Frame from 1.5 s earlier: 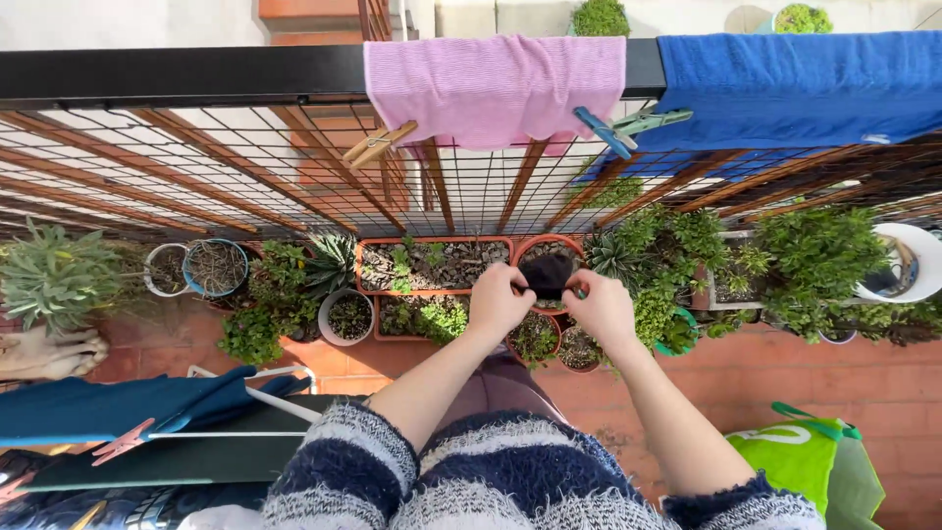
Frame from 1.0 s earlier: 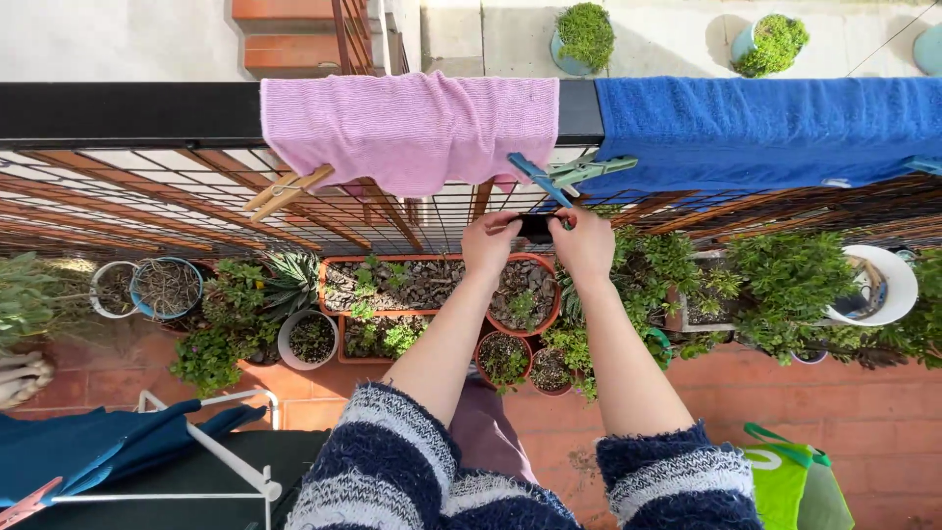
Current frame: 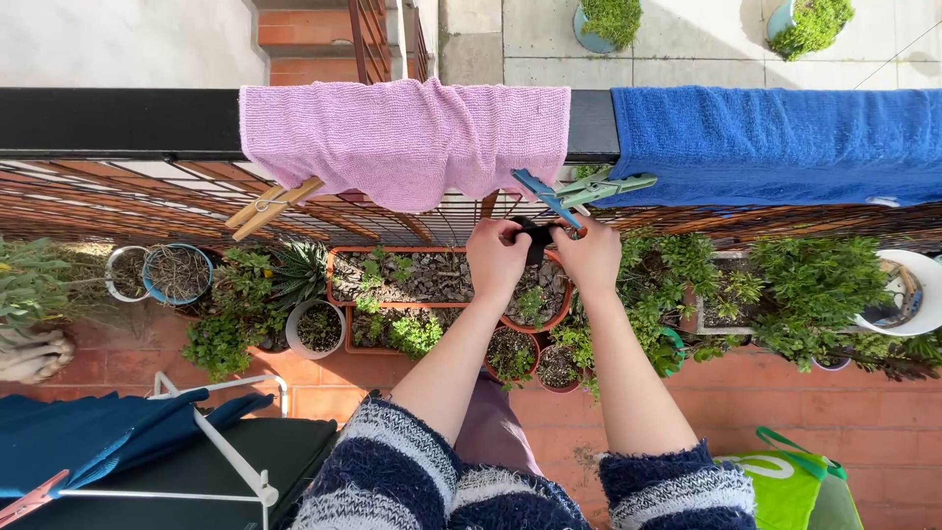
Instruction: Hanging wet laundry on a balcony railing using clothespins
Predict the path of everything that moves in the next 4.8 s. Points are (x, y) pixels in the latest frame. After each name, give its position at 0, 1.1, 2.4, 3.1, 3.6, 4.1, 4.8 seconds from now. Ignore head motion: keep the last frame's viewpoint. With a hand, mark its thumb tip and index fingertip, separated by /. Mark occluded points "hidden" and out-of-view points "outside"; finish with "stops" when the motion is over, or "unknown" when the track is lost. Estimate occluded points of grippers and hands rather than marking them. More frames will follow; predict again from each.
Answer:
black sock: (537, 238) (534, 217) (524, 215) stops
white cloth: hidden hidden hidden outside outside (203, 524) (173, 278)
red clothespin: hidden hidden hidden (493, 374) (310, 439) outside outside
green clothespin: hidden (598, 283) hidden (516, 388) (389, 430) (276, 428) (17, 425)
left hand: (519, 235)/(519, 229) (527, 205)/(508, 221) (530, 195)/(503, 222) (488, 381)/(488, 388) (301, 479)/(317, 472) outside outside
right hand: (563, 234)/(559, 231) (606, 230)/(595, 231) (528, 207)/(539, 201) (486, 344)/(490, 333) (341, 393)/(337, 394) outside outside

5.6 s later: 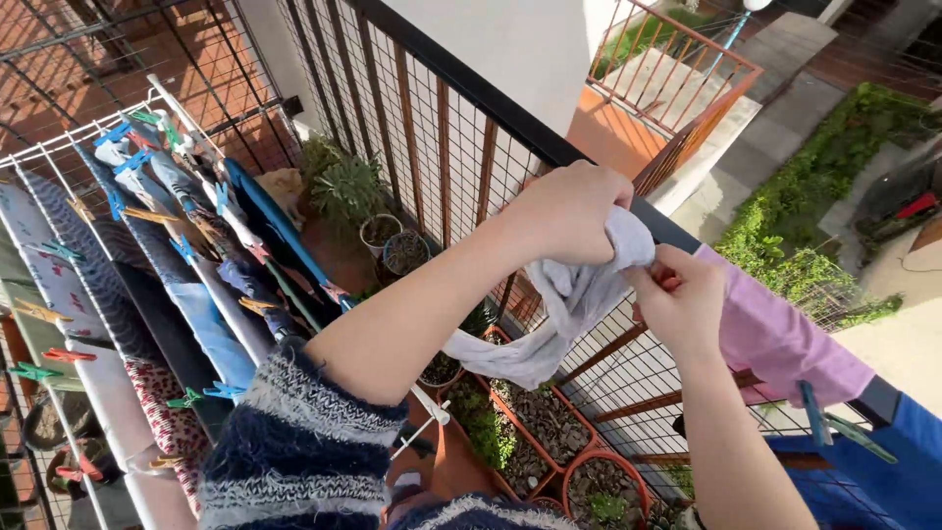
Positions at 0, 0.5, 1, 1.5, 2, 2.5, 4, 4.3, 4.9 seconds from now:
white cloth: (567, 302) (631, 316) (605, 284) (546, 289) (574, 303) (583, 297) (478, 139) (651, 57) (568, 193)
red clothespin: (717, 328) (770, 376) (674, 309) (636, 277) (698, 296) (817, 331) hidden hidden hidden
green clothespin: (666, 340) (783, 390) (761, 365) (738, 339) (714, 311) hidden hidden hidden hidden
left hand: (602, 244)/(616, 231) (525, 239)/(546, 205) (605, 232)/(621, 171) (616, 243)/(620, 203) (541, 181)/(552, 169) (476, 190)/(496, 185) outside (598, 69)/(612, 54) (492, 141)/(495, 127)
right hand: (626, 272)/(641, 284) (764, 327)/(767, 326) (653, 272)/(652, 263) (618, 233)/(624, 228) (715, 227)/(701, 231) (845, 280)/(829, 290) outside outside (696, 176)/(695, 165)

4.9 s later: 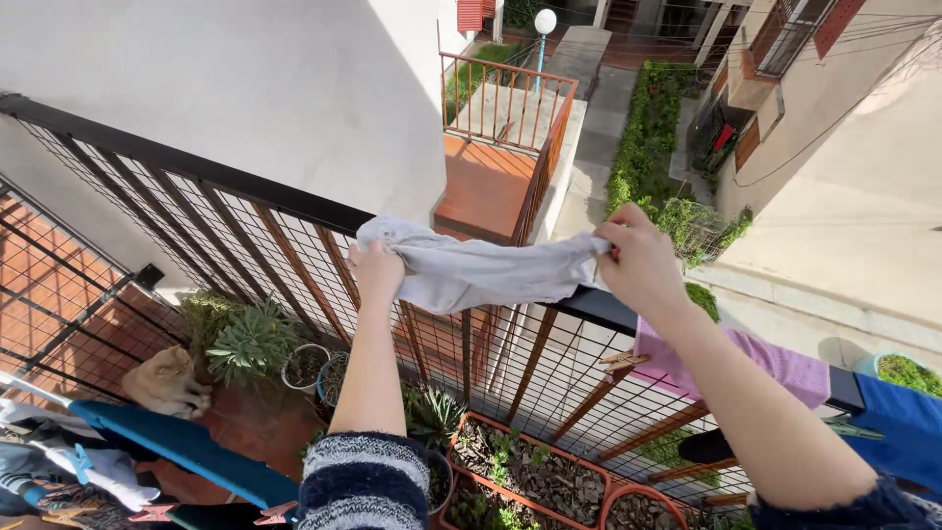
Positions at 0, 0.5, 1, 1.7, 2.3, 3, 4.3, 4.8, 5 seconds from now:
white cloth: (478, 269) (493, 265) (578, 189) (534, 230) (464, 359) (503, 303) (497, 291) (519, 327) (524, 316)
red clothespin: hidden hidden hidden hidden hidden hidden (557, 375) (626, 340) (664, 320)
left hand: (390, 268)/(386, 250) (454, 176)/(457, 174) (439, 115)/(466, 115) (402, 170)/(410, 163) (266, 395)/(275, 401) (400, 229)/(384, 225) (424, 268)/(425, 253) (467, 298)/(483, 266) (500, 290)/(516, 279)
right hand: (600, 250)/(594, 240) (627, 253)/(638, 237) (738, 172)/(735, 171) (692, 216)/(702, 244) (582, 523)/(561, 504) (627, 308)/(636, 308) (524, 354)/(537, 313) (511, 498)/(523, 512) unknown

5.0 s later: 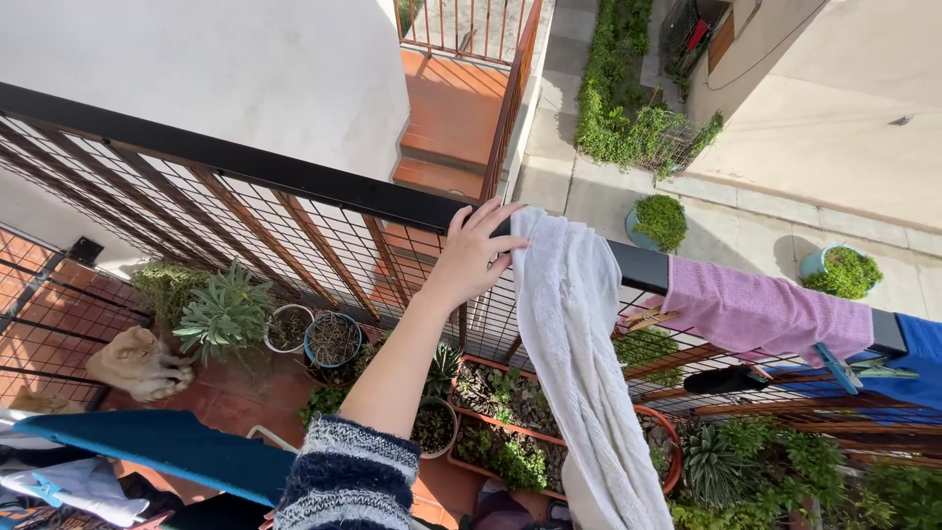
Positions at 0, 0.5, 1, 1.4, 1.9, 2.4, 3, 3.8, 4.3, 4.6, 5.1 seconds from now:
white cloth: (551, 300) (569, 273) outside (453, 280) (448, 246) (477, 244) (485, 253) (495, 258) (488, 253) (489, 255) (462, 241)
red clothespin: (727, 294) (877, 228) (696, 311) (612, 350) hidden hidden hidden (715, 322) (684, 367) (666, 395) (634, 442)
left hand: (506, 255)/(525, 241) (205, 115)/(197, 62) unknown

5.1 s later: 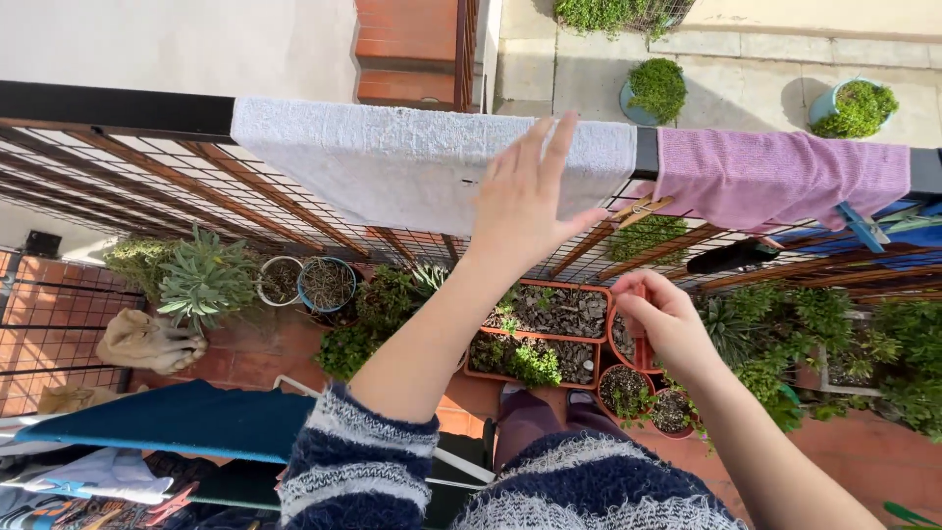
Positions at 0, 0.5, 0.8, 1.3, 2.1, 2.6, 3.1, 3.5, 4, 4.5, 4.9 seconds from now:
white cloth: (419, 162) (419, 162) (419, 162) (423, 152) (410, 154) (416, 155) (417, 154) (420, 148) (417, 147) (410, 152) (440, 165)
red clothespin: (642, 346) (583, 263) (563, 254) (570, 259) (586, 267) (587, 259) (603, 247) (599, 229) (609, 209) stops
green clothespin: hidden hidden hidden (550, 258) (566, 277) (576, 289) (592, 286) (607, 308) (598, 293) (586, 303) (512, 205)
left hand: (595, 210)/(581, 126) (656, 69)/(607, 141) (677, 71)/(626, 117) (635, 164)/(620, 162) (600, 187)/(590, 210) (590, 182)/(581, 199) (589, 182)/(579, 197) (588, 178)/(575, 196) (591, 177)/(576, 194) (592, 186)/(600, 192) (325, 159)/(327, 150)
right hand: (621, 294)/(615, 292) (600, 205)/(602, 198) (590, 201)/(589, 197) (583, 200)/(579, 203) (604, 225)/(594, 224) (610, 241)/(602, 241) (620, 241)/(611, 240) (609, 243)/(606, 230) (620, 230)/(615, 225) (596, 240)/(598, 237) (652, 329)/(659, 345)

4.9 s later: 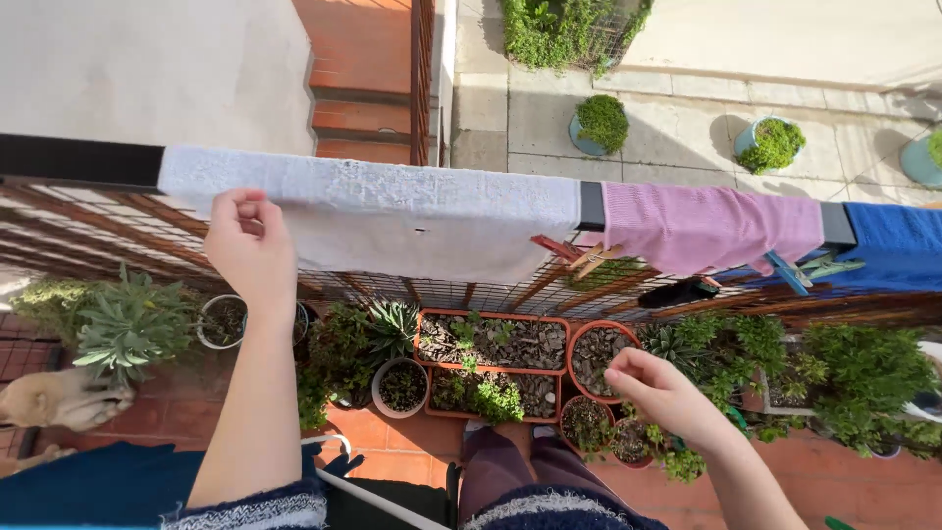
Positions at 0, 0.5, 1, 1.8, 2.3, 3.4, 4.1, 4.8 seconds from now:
white cloth: (390, 213) (387, 210) (346, 211) (344, 212) (368, 207) (375, 212) (370, 217) (357, 214)
green clothespin: (464, 252) (337, 96) hidden hidden hidden hidden hidden (300, 112)
left hand: (267, 209)/(269, 200) (229, 190)/(227, 194) (217, 203)/(218, 203) (228, 195)/(247, 193) (244, 214)/(246, 218) (259, 200)/(277, 199) (255, 209)/(262, 215) (251, 207)/(246, 221)
right hand: (602, 371)/(610, 387) (323, 122)/(317, 112) (239, 158)/(225, 154) (200, 136)/(228, 150) (234, 138)/(267, 152) (229, 121)/(287, 161) (246, 119)/(293, 172) (299, 111)/(267, 75)

